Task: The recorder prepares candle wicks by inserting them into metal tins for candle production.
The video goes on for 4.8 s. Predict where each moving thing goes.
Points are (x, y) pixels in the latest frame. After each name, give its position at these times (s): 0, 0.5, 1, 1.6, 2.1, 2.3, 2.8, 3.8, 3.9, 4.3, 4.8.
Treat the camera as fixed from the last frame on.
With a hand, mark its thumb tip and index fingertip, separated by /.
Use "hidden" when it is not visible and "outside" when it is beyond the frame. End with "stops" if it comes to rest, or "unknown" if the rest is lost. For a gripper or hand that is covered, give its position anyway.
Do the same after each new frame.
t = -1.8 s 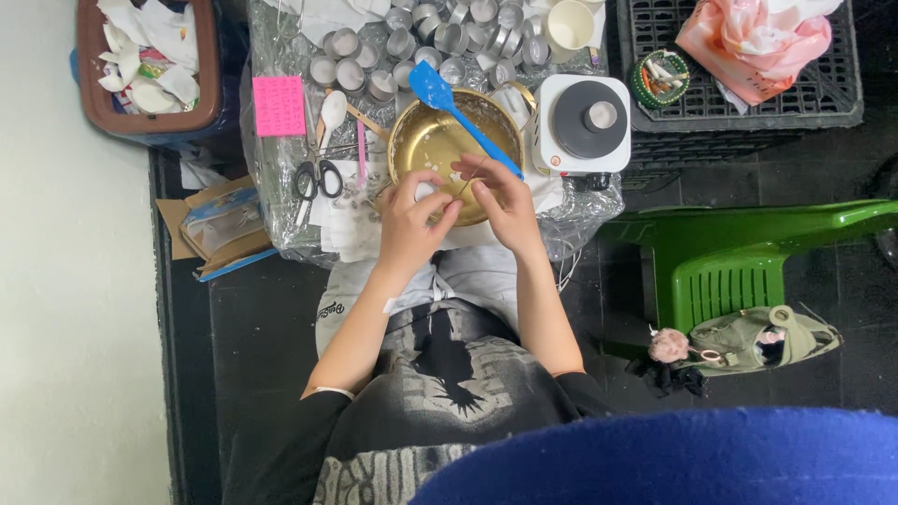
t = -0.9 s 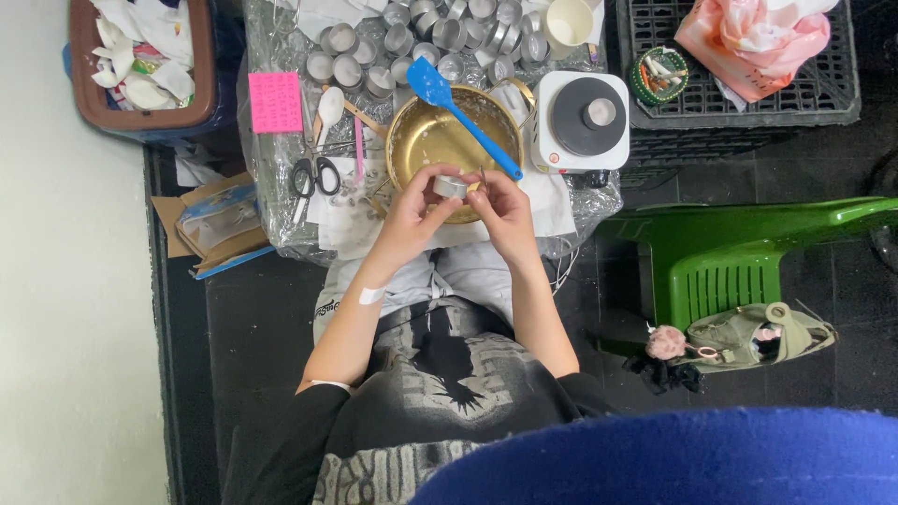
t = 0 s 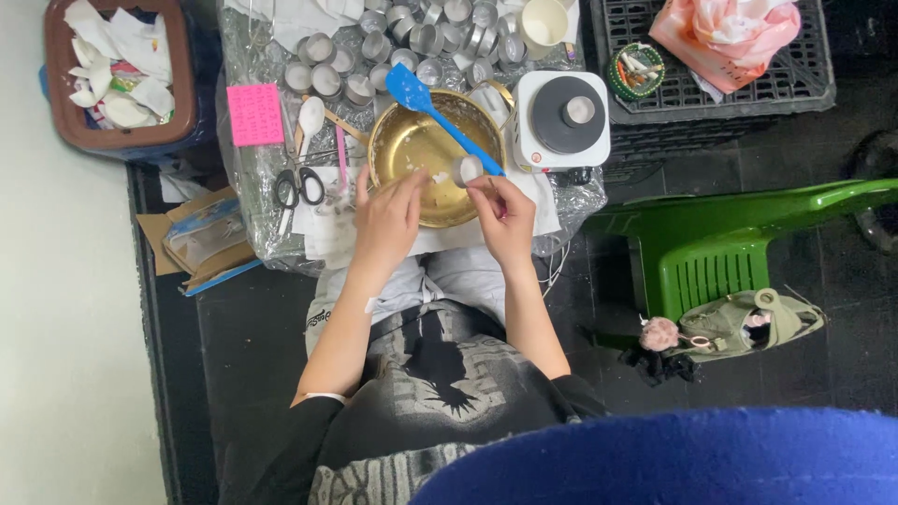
small metal tealight tin: (470, 170) (457, 191) (557, 138) (560, 127) stops
pink-handled needle tool: (487, 182) (475, 210) (566, 150) (554, 189) (537, 189) (530, 189) (512, 188) (494, 206) (488, 212) (471, 212) (483, 206)
left hand: (418, 196)/(427, 177) (446, 210)/(444, 178) (396, 193)/(398, 158) (400, 207)/(428, 178) (480, 251)/(485, 217) (445, 214)/(451, 176) (424, 203)/(424, 173) (490, 209)/(491, 200) (482, 208)/(485, 201) (458, 198)/(465, 186) (437, 195)/(437, 193)
right hand: (468, 194)/(470, 186) (469, 208)/(467, 200) (556, 150)/(561, 143) (569, 197)/(585, 183) (430, 180)/(407, 162) (438, 155)/(417, 136) (510, 187)/(511, 179) (497, 218)/(493, 212) (495, 220)/(491, 214) (480, 223)/(478, 222) (488, 212)/(482, 211)

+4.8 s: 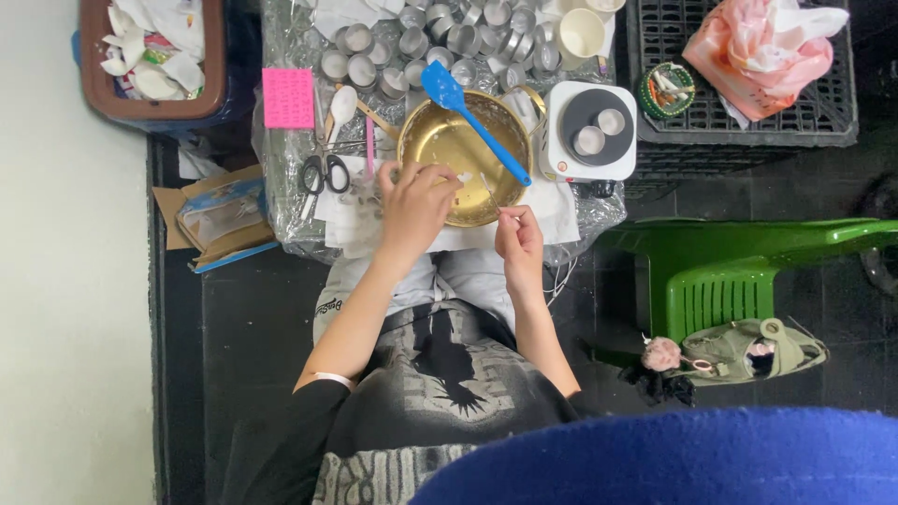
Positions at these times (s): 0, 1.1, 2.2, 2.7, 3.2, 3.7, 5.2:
flat light-pink tool: (370, 146) hidden (488, 181) (490, 177) (490, 176) (496, 169) (492, 178)
pink-handled needle tool: (500, 209) (327, 199) (458, 178) stops
left hand: (456, 194)/(457, 193) (317, 175)/(344, 173) (457, 186)/(470, 183) (460, 192)/(476, 183) (458, 189)/(472, 179) (459, 192)/(472, 181) (457, 189)/(463, 174)
right hand: (504, 216)/(498, 215) (342, 156)/(339, 153) (486, 183)/(485, 177) (492, 181)/(490, 173) (494, 182)/(490, 174) (499, 178)/(494, 169) (492, 183)/(491, 176)

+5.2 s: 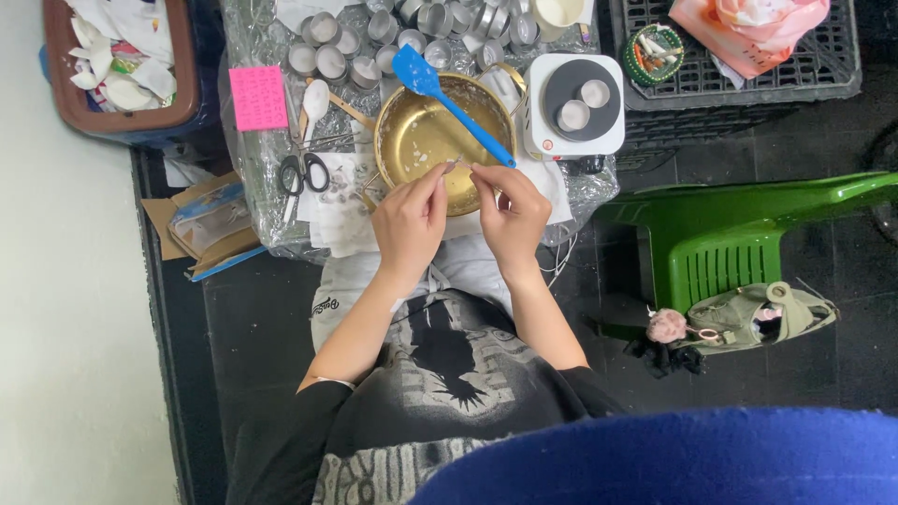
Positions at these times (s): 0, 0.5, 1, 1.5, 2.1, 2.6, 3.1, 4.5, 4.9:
left hand: (442, 182)/(448, 165) (446, 186)/(453, 165) (441, 181)/(446, 165) (442, 182)/(448, 166) (442, 183)/(444, 165) (437, 181)/(440, 165) (432, 176)/(433, 163) (426, 181)/(428, 171) (426, 182)/(429, 171)
right hand: (479, 174)/(477, 167) (485, 163)/(485, 157) (473, 181)/(474, 175) (472, 182)/(473, 176) (473, 177)/(474, 169) (471, 168)/(472, 160) (459, 178)/(459, 171) (475, 168)/(481, 160) (483, 176)/(484, 172)

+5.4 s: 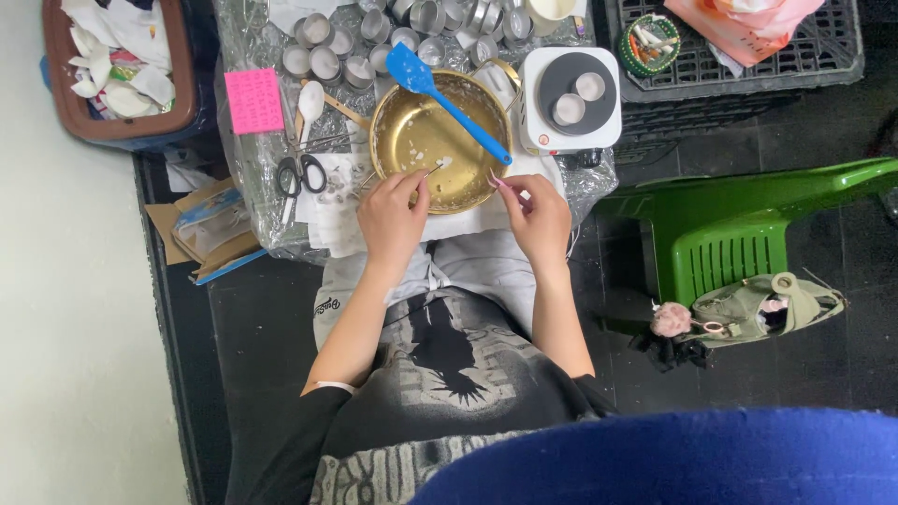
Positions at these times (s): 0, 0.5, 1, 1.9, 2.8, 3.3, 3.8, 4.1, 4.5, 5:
flat light-pink tool: (504, 187) (430, 171) (400, 158) (347, 137) stops
pink-handled needle tool: (431, 171) (383, 217) (294, 207) (536, 196) (618, 119) (618, 118) (618, 116) (619, 116) stops
left hand: (424, 182)/(425, 173) (398, 206)/(391, 184) (304, 197)/(307, 188) (442, 232)/(446, 204) (417, 213)/(375, 170) stops
right hand: (502, 185)/(504, 184) (435, 196)/(436, 158) (325, 143)/(313, 116) (538, 194)/(534, 190) (619, 116)/(616, 115) (619, 114)/(615, 114) (622, 107)/(617, 108) (621, 109)/(617, 109) (627, 113)/(623, 113) (628, 112)/(625, 111)

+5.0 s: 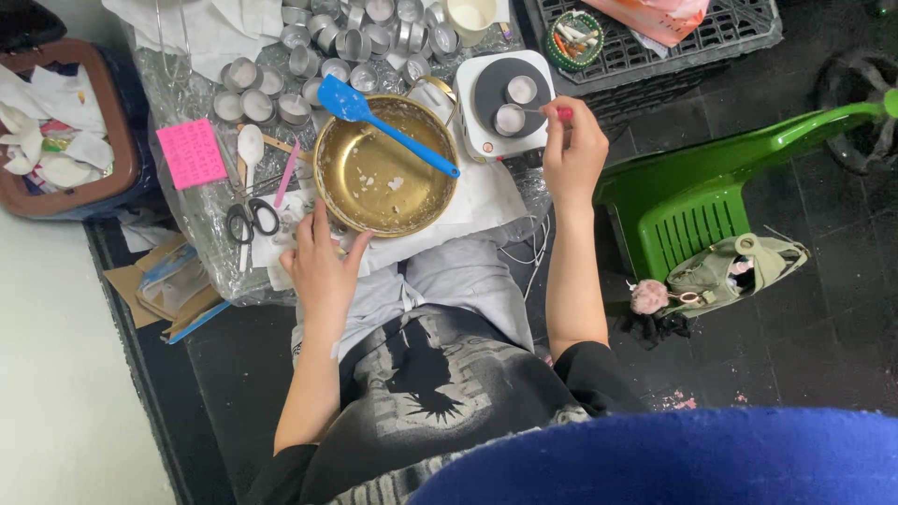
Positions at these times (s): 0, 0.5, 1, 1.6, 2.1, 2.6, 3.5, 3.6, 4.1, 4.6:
pink-handled needle tool: (550, 114) (545, 116) (549, 117) (545, 117) (558, 116) (551, 124) (576, 137) (566, 139) (556, 161) (542, 173)
metal tweezers: (267, 182) (267, 182) (267, 182) (267, 182) (267, 182) (267, 182) (231, 168) (245, 169) (369, 222) (377, 222)
left hand: (373, 237)/(321, 202) (373, 237)/(320, 201) (373, 237)/(320, 202) (373, 237)/(322, 203) (372, 238)/(319, 204) (284, 234)/(265, 220) (246, 172)/(235, 163) (268, 162)/(256, 148) (392, 233)/(372, 215) (396, 233)/(374, 216)
right hand: (552, 107)/(548, 107) (546, 110)/(544, 108) (550, 111)/(547, 111) (545, 109)/(541, 108) (562, 109)/(556, 111) (557, 119)/(551, 117) (583, 132)/(577, 132) (573, 134)/(568, 133) (563, 158)/(559, 155) (548, 169)/(541, 168)

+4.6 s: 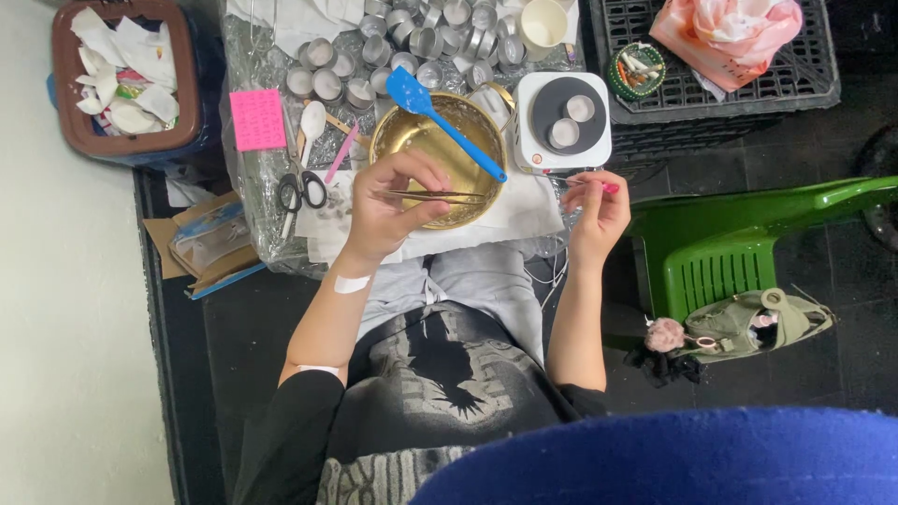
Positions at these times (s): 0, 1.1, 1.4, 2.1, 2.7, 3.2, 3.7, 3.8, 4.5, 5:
pink-handled needle tool: (588, 182) (522, 213) (522, 219) (527, 207) (535, 201) (496, 203) (493, 211) (496, 214) (498, 218) (520, 186)
metal tweezers: (434, 196) (469, 203) (468, 193) (426, 184) (427, 185) (444, 188) (461, 199) (460, 205) (461, 212) (457, 198)
left hand: (450, 210)/(433, 189) (465, 214)/(472, 191) (464, 208)/(468, 183) (429, 190)/(427, 174) (429, 193)/(429, 175) (448, 196)/(451, 178) (462, 212)/(459, 196) (465, 214)/(463, 200) (467, 222)/(462, 210) (460, 216)/(453, 203)
right hand: (594, 179)/(587, 178) (522, 213)/(527, 214) (522, 218)/(526, 217) (528, 214)/(529, 208) (541, 205)/(540, 203) (498, 210)/(499, 200) (497, 214)/(496, 209) (500, 215)/(500, 211) (500, 218)/(501, 215) (519, 190)/(520, 185)

